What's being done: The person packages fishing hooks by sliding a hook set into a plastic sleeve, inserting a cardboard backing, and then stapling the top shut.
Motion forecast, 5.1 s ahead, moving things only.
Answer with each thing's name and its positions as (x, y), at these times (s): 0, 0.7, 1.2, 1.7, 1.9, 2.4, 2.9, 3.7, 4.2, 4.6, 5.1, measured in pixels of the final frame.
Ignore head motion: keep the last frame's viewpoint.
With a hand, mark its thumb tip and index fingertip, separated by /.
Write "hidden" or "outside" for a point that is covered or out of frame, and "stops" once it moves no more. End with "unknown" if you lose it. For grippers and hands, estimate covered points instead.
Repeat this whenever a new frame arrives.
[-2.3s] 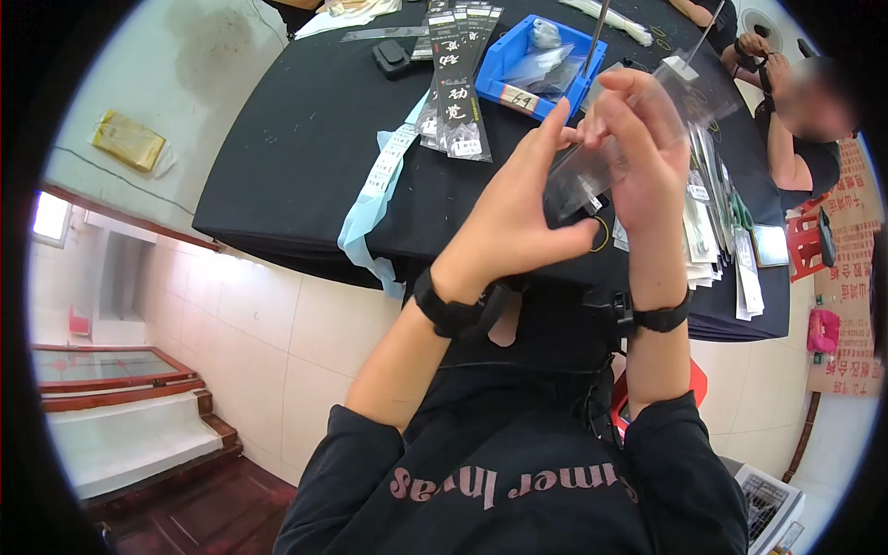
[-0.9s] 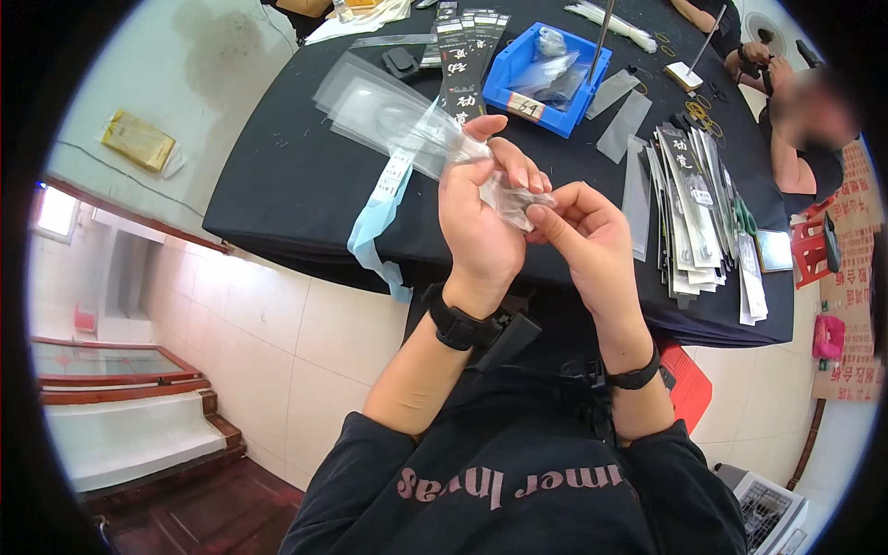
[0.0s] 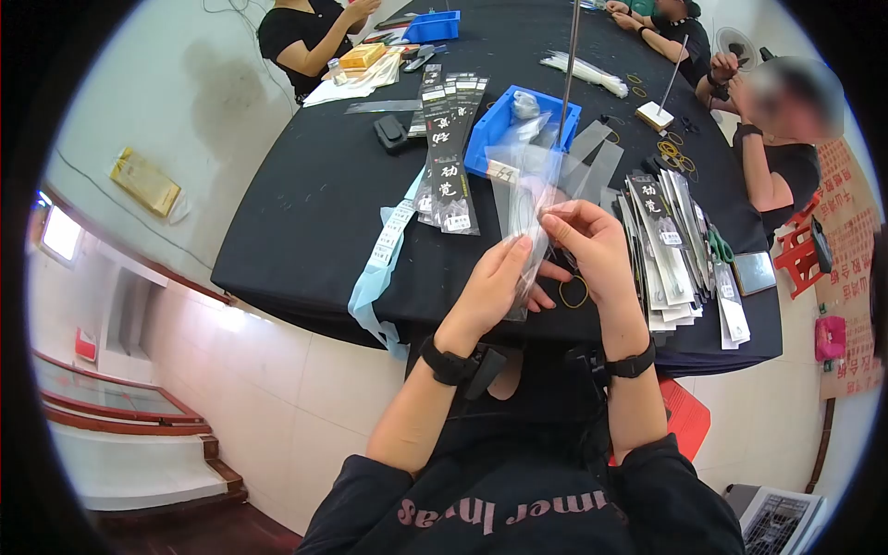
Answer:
bunch of clear plastic hook sleeves: (524, 222) (527, 227) (512, 218) (569, 268) (567, 255) (569, 252) (561, 234) (562, 260) (568, 257) (562, 277) (492, 293)
left hand: (526, 239)/(550, 243) (517, 237)/(546, 245) (546, 255)/(555, 234) (571, 275)/(570, 250) (566, 275)/(562, 263) (568, 283)/(567, 262) (550, 281)/(574, 274) (547, 324)/(590, 303) (550, 333)/(587, 299) (553, 325)/(583, 313) (518, 320)/(534, 347)
right hand: (549, 221)/(549, 219) (551, 220)/(549, 212) (544, 239)/(555, 192) (516, 259)/(565, 181) (525, 249)/(576, 177) (528, 247)/(570, 189) (536, 237)/(559, 190) (559, 205)/(538, 187) (564, 204)/(549, 187) (546, 242)/(537, 217) (473, 307)/(446, 263)

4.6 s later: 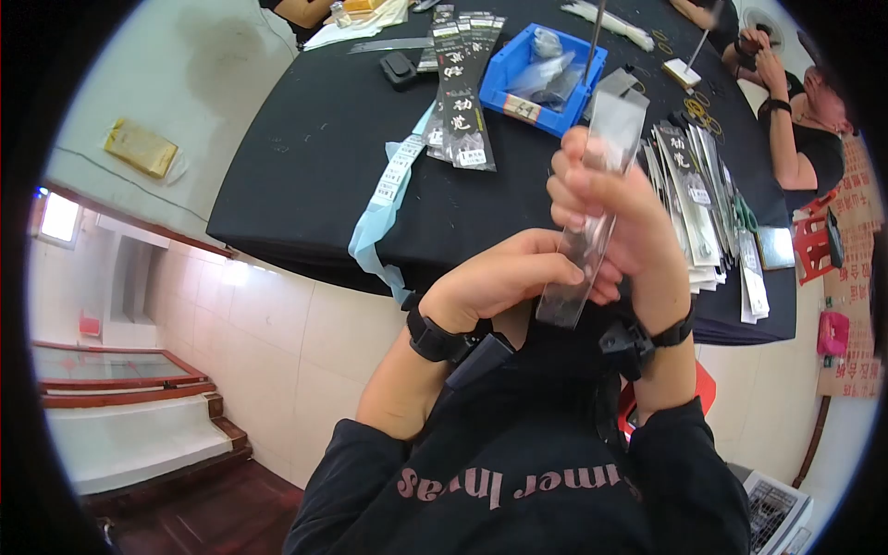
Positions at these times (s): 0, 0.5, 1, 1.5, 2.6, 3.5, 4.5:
bunch of clear plastic hook sleeves: (594, 219) (514, 232) (355, 199) (363, 195) (410, 194) (403, 220) (412, 213)
black printed cardboard backing: (462, 89) (462, 89) (458, 87) (457, 91) (517, 224) (532, 247) (538, 244)
left hand: (579, 273)/(611, 263) (541, 265)/(557, 297) (384, 204)/(413, 220) (401, 196)/(424, 211) (505, 240)/(510, 220) (516, 262)/(523, 254) (515, 261)/(525, 246)
right hand: (580, 177)/(569, 148) (494, 246)/(461, 196) (478, 152)/(508, 165) (488, 155)/(501, 164) (528, 267)/(533, 181) (543, 286)/(546, 230) (545, 283)/(550, 220)

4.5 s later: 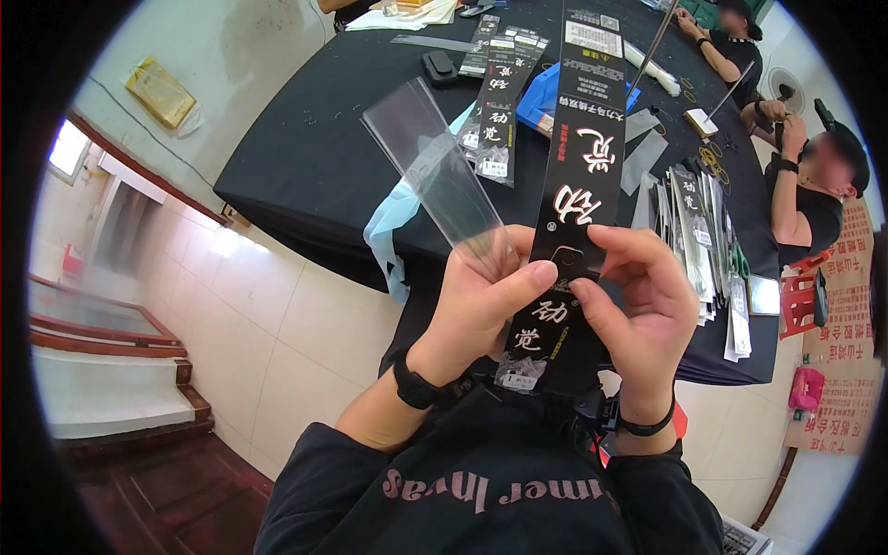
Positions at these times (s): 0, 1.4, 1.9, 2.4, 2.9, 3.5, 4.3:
bunch of clear plastic hook sleeves: (458, 201) (489, 179) (508, 196) (494, 187) (498, 187) (504, 193) (500, 176)
black printed cardboard backing: (566, 253) (591, 286) (600, 271) (569, 246) (573, 246) (574, 250) (594, 215)
left hand: (549, 263)/(557, 252) (576, 274)/(566, 266) (578, 279)/(570, 275) (559, 243)/(554, 244) (562, 244)/(556, 245) (566, 244)/(559, 248) (540, 206)/(548, 207)
right hand: (574, 287)/(592, 230) (610, 235)/(610, 216) (623, 210)/(623, 208) (599, 182)/(596, 200) (581, 188)/(582, 189) (587, 182)/(583, 185) (637, 158)/(631, 167)

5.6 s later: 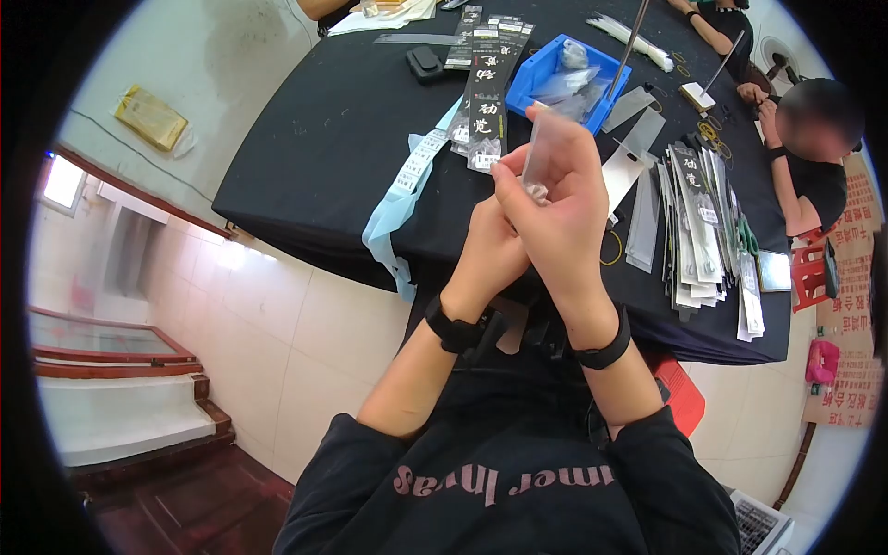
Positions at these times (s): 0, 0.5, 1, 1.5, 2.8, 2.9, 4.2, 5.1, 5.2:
bunch of clear plastic hook sleeves: (541, 173) (540, 180) (536, 183) (550, 183) (580, 205) (595, 209) (587, 267) (578, 268) (567, 258)
left hand: (549, 207)/(546, 196) (550, 221)/(553, 199) (547, 223)/(545, 200) (542, 232)/(547, 213) (551, 292)/(582, 271) (542, 290)/(556, 268) (567, 315)/(576, 344) (562, 309)/(566, 345) (555, 303)/(560, 338)
right hand: (503, 171)/(534, 120) (500, 176)/(537, 119) (495, 184)/(536, 132) (516, 186)/(558, 123) (578, 154)/(557, 140) (601, 156)/(589, 139) (586, 243)/(580, 223) (642, 217)/(589, 165) (675, 190)/(618, 160)

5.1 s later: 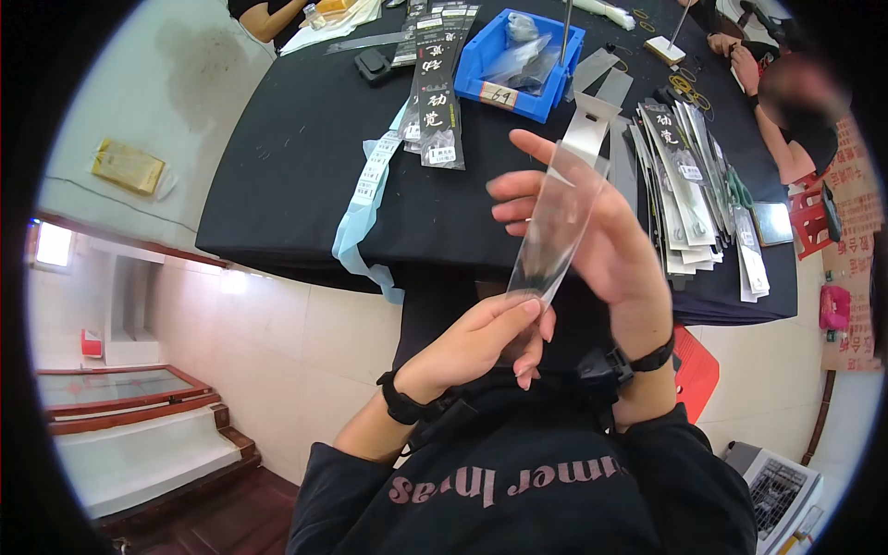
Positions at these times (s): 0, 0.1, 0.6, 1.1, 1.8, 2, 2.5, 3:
bunch of clear plastic hook sleeves: (547, 253) (533, 243) (516, 237) (527, 237) (513, 237) stops
black printed cardboard backing: (583, 146) (583, 146) (577, 168) (564, 139) (531, 151) stops
left hand: (534, 299)/(545, 336) (526, 293)/(537, 329) (512, 281)/(524, 317) (519, 288)/(529, 324) (511, 269)/(523, 301) (511, 265)/(524, 296) stops
right hand: (596, 189)/(536, 141) (637, 151)/(573, 129) (606, 139)/(622, 116) (606, 113)/(613, 118) (557, 128)/(545, 120) (557, 129)/(547, 124) (554, 133)/(544, 130) (560, 136)/(548, 131)

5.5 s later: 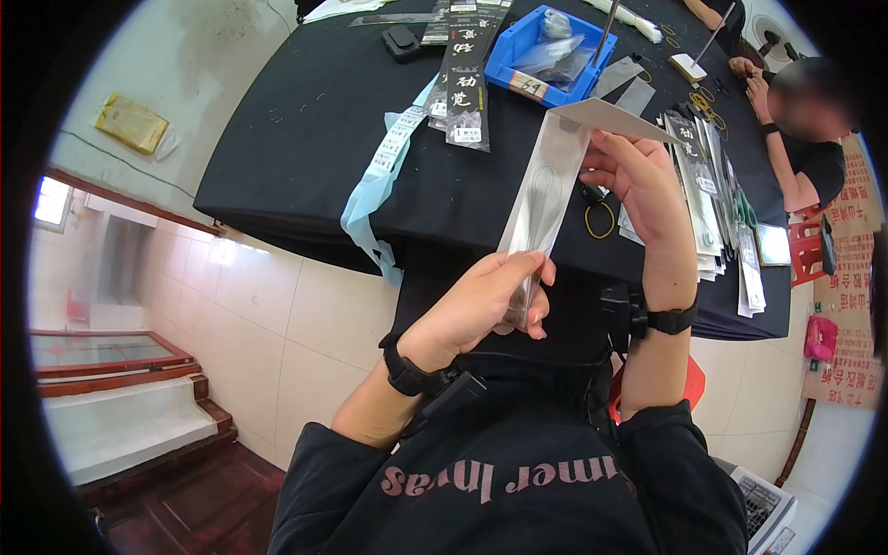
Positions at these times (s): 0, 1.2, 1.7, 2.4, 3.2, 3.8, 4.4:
bunch of clear plastic hook sleeves: (537, 229) (556, 268) (535, 325) (494, 229) (502, 256) (502, 256) (505, 263)
black printed cardboard backing: (562, 146) (606, 199) (541, 240) (407, 222) (409, 242) (416, 248) (425, 252)
left hand: (535, 252)/(544, 285) (462, 224)/(485, 252) (562, 212)/(582, 238) (340, 183)/(361, 194) (336, 206)/(358, 221) (355, 213)/(366, 205) (367, 217)/(375, 206)
right hand: (600, 132)/(583, 127) (640, 144)/(661, 111) (555, 181)/(547, 133) (549, 256)/(539, 241) (552, 249)/(524, 232) (515, 294)/(525, 228) (511, 298)/(518, 234)

